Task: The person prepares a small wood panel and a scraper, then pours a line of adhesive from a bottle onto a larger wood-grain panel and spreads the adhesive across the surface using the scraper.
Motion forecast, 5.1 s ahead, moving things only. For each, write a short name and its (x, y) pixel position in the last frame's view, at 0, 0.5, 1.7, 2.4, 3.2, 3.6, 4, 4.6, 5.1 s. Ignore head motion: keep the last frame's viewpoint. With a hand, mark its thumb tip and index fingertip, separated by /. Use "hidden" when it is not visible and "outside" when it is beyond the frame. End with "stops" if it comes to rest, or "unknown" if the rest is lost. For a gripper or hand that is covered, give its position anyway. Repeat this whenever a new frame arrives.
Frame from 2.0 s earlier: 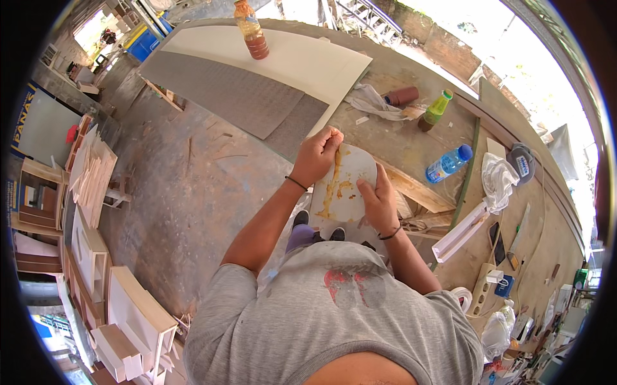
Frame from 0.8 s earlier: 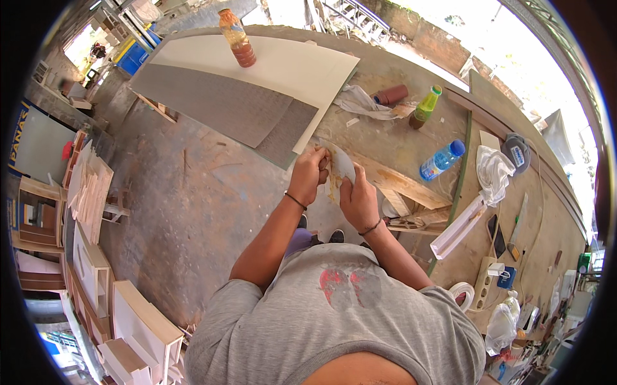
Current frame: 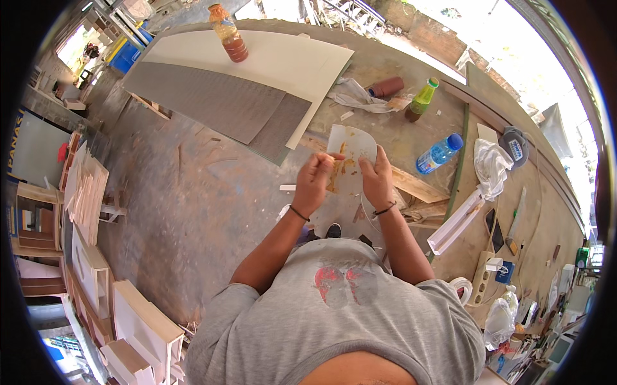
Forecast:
left hand: (330, 160)/(332, 166) (333, 154)/(330, 144) (329, 148)/(331, 151) (335, 158)/(332, 155) (337, 160)/(327, 134) (341, 147)/(336, 147) (339, 156)/(339, 151) (332, 139)/(342, 150) (336, 138)/(342, 154)
right hand: (362, 159)/(364, 147) (365, 161)/(365, 149) (352, 175)/(356, 164) (354, 172)/(357, 158) (367, 159)/(365, 148) (358, 164)/(361, 151) (357, 168)/(355, 155) (350, 171)/(353, 148) (346, 175)/(359, 140)

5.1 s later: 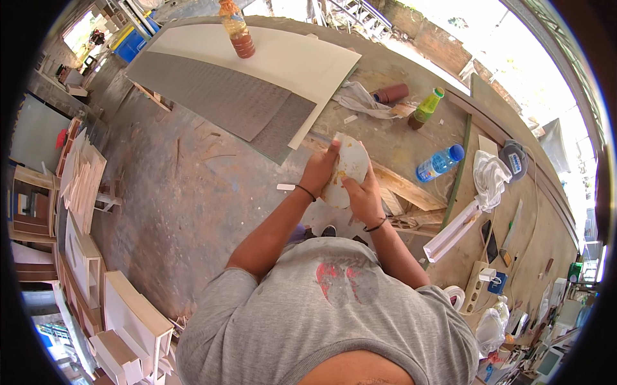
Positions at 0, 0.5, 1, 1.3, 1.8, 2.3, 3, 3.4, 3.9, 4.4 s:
white glue-stained scraper: (348, 168) (358, 159) (355, 158) (350, 161) (377, 153) (364, 153) (359, 155) (356, 154) (348, 155) (349, 150)
left hand: (339, 141)/(344, 157) (345, 159)/(343, 148) (340, 153)/(338, 154) (338, 153)/(339, 160) (332, 169)/(333, 169) (342, 155)/(336, 138) (340, 156)/(341, 156) (338, 155)/(336, 155) (324, 135)/(332, 147) (330, 133)/(333, 150)
right hand: (347, 179)/(361, 145) (354, 176)/(372, 139) (355, 174)/(370, 139) (350, 182)/(362, 148) (389, 162)/(397, 142) (364, 175)/(375, 154) (361, 175)/(359, 159) (357, 175)/(354, 161) (345, 177)/(343, 161) (344, 174)/(347, 152)

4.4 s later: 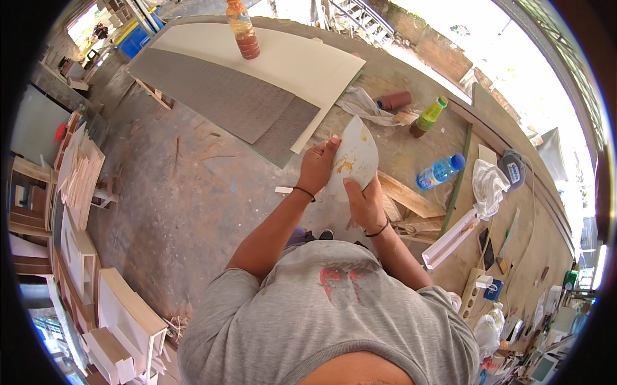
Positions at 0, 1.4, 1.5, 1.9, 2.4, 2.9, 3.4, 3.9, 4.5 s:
white glue-stained scraper: (354, 157) (347, 168) (340, 177) (342, 176) (342, 171) (330, 178) (327, 181) (334, 183) (334, 177)
left hand: (336, 139)/(338, 156) (323, 135)/(327, 129) (328, 143)/(330, 134) (338, 146)/(333, 145) (336, 141)/(335, 142) (314, 132)/(323, 148) (316, 137)/(321, 146) (323, 143)/(328, 148) (292, 136)/(300, 142)
right hand: (349, 181)/(352, 159) (353, 200)/(359, 166) (349, 198)/(358, 164) (348, 195)/(361, 162) (350, 190)/(363, 157) (335, 199)/(343, 161) (328, 203)/(335, 164) (344, 199)/(346, 167) (346, 191)/(350, 158)

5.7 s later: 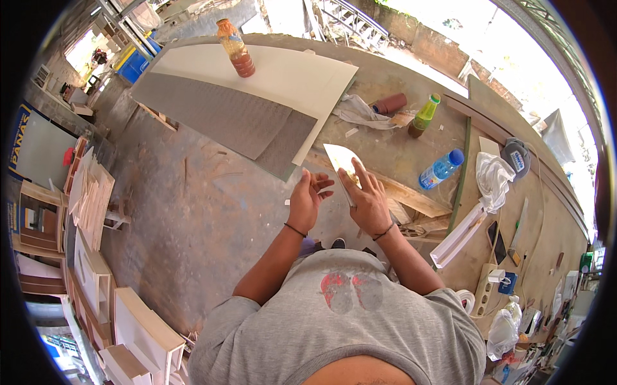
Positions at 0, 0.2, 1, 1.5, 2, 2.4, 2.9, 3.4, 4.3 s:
white glue-stained scraper: (343, 166) (342, 173) (332, 177) (273, 181) (186, 200) (157, 218) (138, 199) (141, 154) (118, 135)
left hand: (306, 171)/(322, 176) (315, 168)/(319, 167) (304, 172)/(306, 172) (229, 175)/(243, 187) (174, 208)/(181, 213) (140, 238)/(150, 240) (135, 222)/(138, 216) (115, 206)/(119, 206) (124, 205)/(121, 208)
right hand: (355, 199)/(340, 171) (341, 209)/(328, 184) (338, 198)/(332, 187) (285, 189)/(280, 186) (185, 210)/(188, 204) (165, 223)/(163, 220) (150, 190)/(137, 192) (149, 150)/(142, 148) (119, 134)/(119, 132)

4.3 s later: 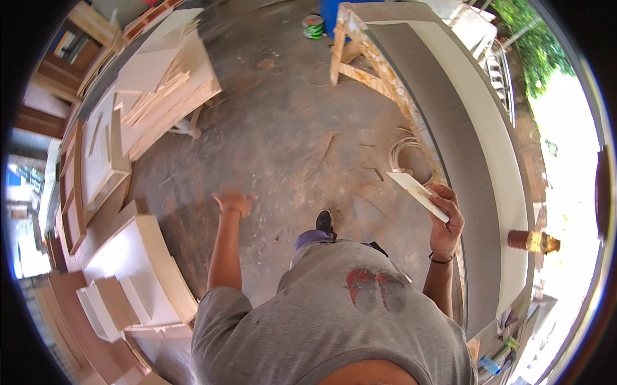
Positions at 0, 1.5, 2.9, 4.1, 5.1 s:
white glue-stained scraper: (418, 194) (483, 194) (474, 163) (495, 142) (500, 156)
plastic bottle of amber adhesive: (532, 242) (532, 242) (532, 242) (532, 242) (530, 203)
long grey wood-grain panel: (461, 162) (461, 162) (493, 218) (484, 186) (484, 186)
left hand: (253, 194)/(237, 185) (446, 204)/(452, 188) (471, 154)/(473, 154) (487, 155)/(478, 159) (493, 170)/(489, 173)
right hand: (430, 206)/(429, 197) (482, 212)/(478, 208) (479, 257)/(489, 257) (510, 267)/(513, 283) (518, 200)/(529, 207)

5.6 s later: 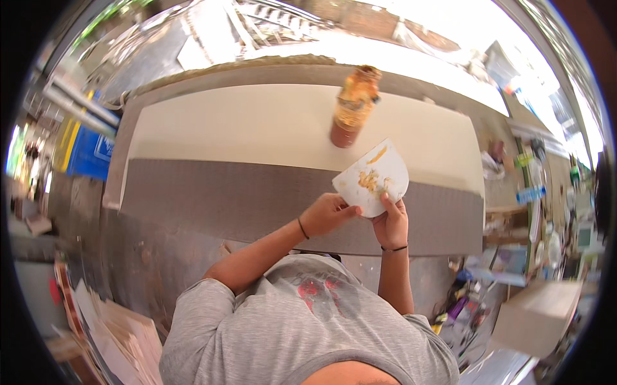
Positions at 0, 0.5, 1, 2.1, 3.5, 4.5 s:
white glue-stained scraper: (372, 179) (464, 265) (450, 254) (398, 258) (320, 199) (234, 178)
plastic bottle of amber adhesive: (354, 107) (355, 103) (177, 131) (131, 205) (104, 204) (106, 194)
left hand: (354, 208)/(355, 202) (367, 111)/(335, 80) (184, 116)/(181, 91) (152, 211)/(150, 179) (122, 200)/(103, 162) (121, 180)/(100, 159)
right hand: (392, 194)/(386, 179) (461, 280)/(464, 271) (446, 274)/(449, 260) (399, 271)/(398, 262) (338, 210)/(344, 189) (239, 170)/(245, 156)

